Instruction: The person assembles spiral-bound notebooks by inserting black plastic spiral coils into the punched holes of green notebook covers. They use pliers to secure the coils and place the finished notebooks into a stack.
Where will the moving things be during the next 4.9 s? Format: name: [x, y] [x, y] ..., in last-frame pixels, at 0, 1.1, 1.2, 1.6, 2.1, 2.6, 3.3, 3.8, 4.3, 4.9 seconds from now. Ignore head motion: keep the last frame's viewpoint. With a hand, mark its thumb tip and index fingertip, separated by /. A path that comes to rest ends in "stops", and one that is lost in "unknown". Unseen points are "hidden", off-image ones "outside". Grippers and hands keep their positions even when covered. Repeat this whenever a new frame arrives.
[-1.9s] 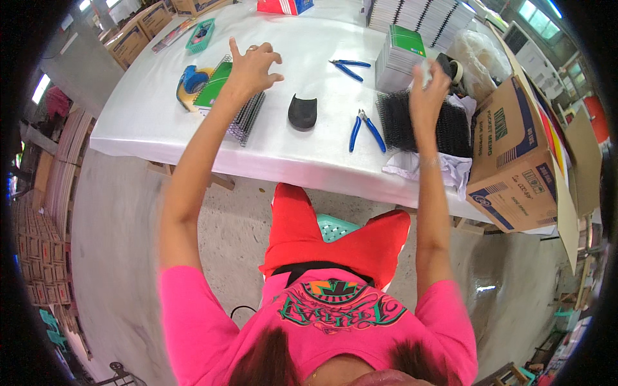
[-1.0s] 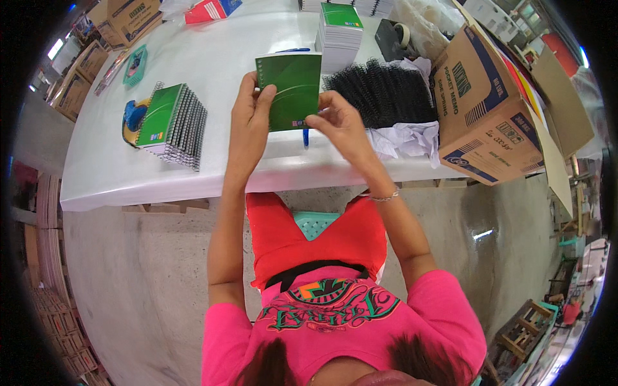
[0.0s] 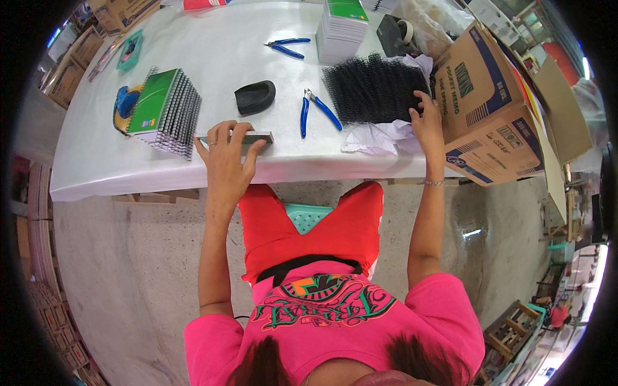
black spiral coil: hidden [429, 111] [426, 112] [303, 115] [294, 120] [293, 123] [289, 121] [291, 123] [287, 123] [279, 116]
left hand: [257, 142]/[248, 130] [277, 134]/[252, 126] [277, 132]/[252, 124] [273, 129]/[253, 121] [273, 129]/[254, 119] [274, 129]/[255, 120] [274, 131]/[254, 124] [277, 131]/[255, 123] [274, 132]/[253, 121] [261, 126]/[252, 119]
right hand: [409, 110]/[416, 93] [428, 84]/[429, 77] [425, 81]/[424, 71] [299, 123]/[296, 110] [287, 124]/[283, 114] [286, 126]/[282, 116] [285, 125]/[276, 117] [289, 128]/[281, 120] [283, 125]/[275, 121] [272, 118]/[276, 111]

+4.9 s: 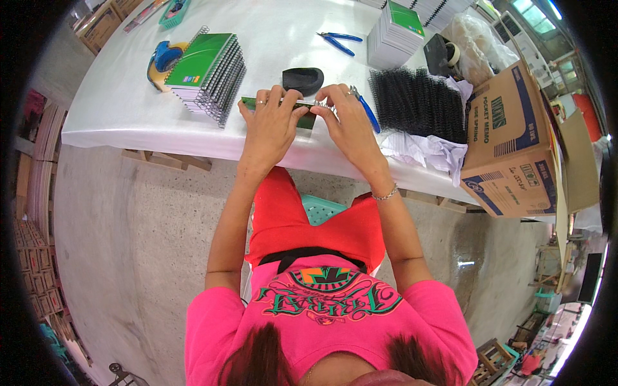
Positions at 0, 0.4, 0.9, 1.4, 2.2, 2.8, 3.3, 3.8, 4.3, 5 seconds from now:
black spiral coil: [325, 104] [326, 107] [327, 110] [350, 139] [351, 141] [353, 136] [350, 140] [356, 141] [353, 142] [353, 136]
black curved rubber pad: [303, 80] [303, 80] [303, 80] [300, 81] [328, 105] [326, 100] [317, 110] [327, 114] [318, 110] [328, 96]
left hand: [304, 110]/[295, 101] [302, 106]/[285, 83] [294, 111]/[267, 84] [299, 118]/[269, 87] [300, 121]/[270, 88] [303, 123]/[274, 87] [305, 124]/[276, 87] [306, 127]/[269, 75] [307, 128]/[269, 76] [305, 122]/[278, 81]
right hand: [319, 105]/[323, 99] [314, 106]/[321, 100] [303, 111]/[308, 106] [298, 93]/[304, 74] [335, 97]/[341, 108] [334, 100]/[343, 105] [336, 108]/[329, 111] [338, 107]/[340, 115] [329, 98]/[324, 112] [334, 97]/[334, 103]

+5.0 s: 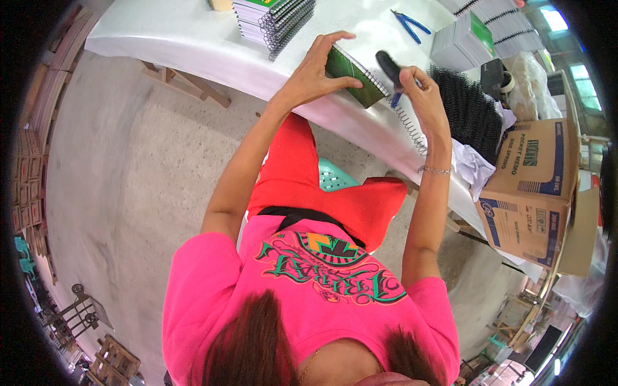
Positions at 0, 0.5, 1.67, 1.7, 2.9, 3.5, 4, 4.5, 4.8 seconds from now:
black spiral coil: [403, 116] [385, 76] [390, 78] [390, 78] [390, 82] [388, 80] [384, 75] stops
left hand: [360, 84]/[348, 35] [363, 76]/[347, 49] [359, 73]/[346, 50] [358, 73]/[346, 51] [363, 80]/[353, 58] stops
right hand: [397, 72]/[392, 78] [380, 76]/[379, 69] [379, 77]/[385, 71] [378, 77]/[385, 70] [380, 82]/[381, 73] [378, 78]/[379, 71] [374, 75]/[382, 71] [372, 75]/[379, 72] [370, 74]/[376, 68]

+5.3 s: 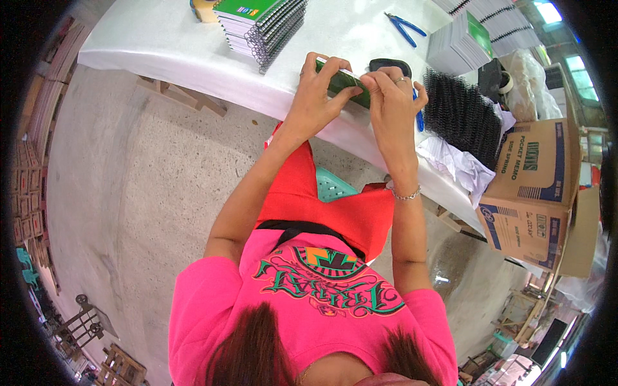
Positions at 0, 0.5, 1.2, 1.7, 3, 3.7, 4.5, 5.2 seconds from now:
green pocket notebook: [344, 83] [344, 84] [345, 88] [342, 85] [372, 89] stops
black spiral coil: [360, 80] [361, 82] [362, 88] [356, 84] [407, 108] [408, 118] [407, 110] [398, 104]
black curved rubber pad: [390, 67] [390, 67] [390, 67] [390, 67] [394, 79] [394, 86] stops
left hand: [352, 90]/[346, 69] [352, 92]/[344, 70] [353, 97]/[349, 74] [354, 96]/[350, 70] [366, 80]/[356, 62] [363, 79]/[356, 61] [361, 79]/[357, 64] [360, 81]/[358, 69]
right hand: [365, 84]/[368, 81] [353, 103]/[364, 81] [353, 110]/[361, 94] [348, 109]/[355, 89] [399, 63]/[392, 74] [401, 66]/[379, 74] [393, 53]/[368, 69] [394, 48]/[373, 71]

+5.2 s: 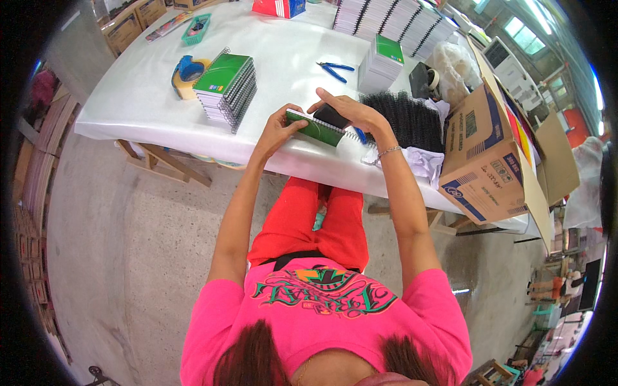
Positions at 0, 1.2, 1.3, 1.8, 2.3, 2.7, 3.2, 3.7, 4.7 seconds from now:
green pocket notebook: [315, 127] [313, 132] [312, 132] [316, 130] [316, 131] [304, 126] [320, 123] [285, 128] [312, 124]
black spiral coil: [341, 131] [324, 133] [311, 127] [313, 121] [302, 122] [297, 124] [319, 115] [285, 121] [316, 117]
black curved rubber pad: [331, 117] [323, 117] [319, 118] [320, 110] [309, 111] [313, 104] [318, 97] [324, 103] [324, 103]
blue-handled cutting pliers: [361, 134] [361, 134] [361, 134] [361, 134] [361, 134] [361, 134] [361, 134] [349, 112] [344, 140]
left hand: [307, 123]/[303, 115] [307, 130]/[304, 122] [306, 130]/[303, 121] [304, 129]/[300, 119] [307, 128]/[303, 118] [309, 127]/[299, 118] [312, 125]/[298, 119] [278, 134]/[265, 132] [302, 129]/[295, 116]
right hand: [319, 89]/[313, 112] [316, 99]/[316, 113] [314, 99]/[316, 114] [316, 92]/[318, 107] [301, 101]/[309, 109] [298, 100]/[307, 106] [310, 82]/[315, 85] [324, 126]/[343, 108] [336, 159]/[347, 136]

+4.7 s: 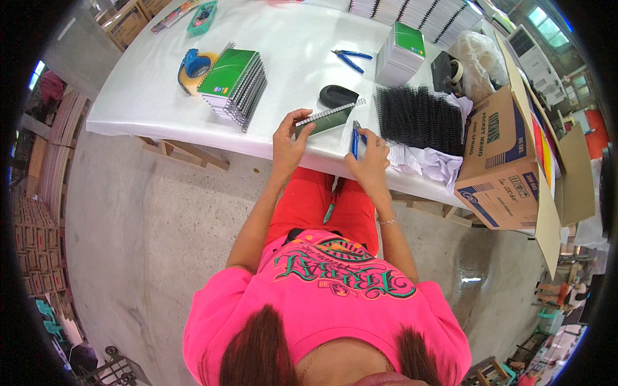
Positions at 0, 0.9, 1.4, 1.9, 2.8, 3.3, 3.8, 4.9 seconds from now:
green pocket notebook: [325, 121] [325, 117] [327, 116] [325, 115] [221, 66] [234, 73] [235, 73] [230, 67]
black spiral coil: [329, 113] [325, 108] [327, 108] [325, 107] [237, 58] [248, 74] stops
blue-handled cutting pliers: [358, 140] [317, 147] [308, 142] [322, 147] [350, 132] [349, 132] [355, 133] [355, 133]
green pocket notebook: [409, 40] [409, 40] [409, 40] [409, 40] [409, 40] [409, 40] [409, 40] [423, 41]
left hand: [315, 126]/[307, 112] [307, 121]/[305, 110] [299, 126]/[305, 110] [301, 127]/[307, 110] [239, 29]/[252, 32] [256, 47]/[266, 56] [260, 48]/[270, 57] [351, 154]/[361, 146]
right hand: [351, 154]/[363, 131] [316, 162]/[323, 131] [310, 154]/[316, 128] [314, 143]/[300, 154] [355, 135]/[358, 124] [355, 141]/[356, 134] [366, 130]/[365, 126] [429, 55]/[431, 56]

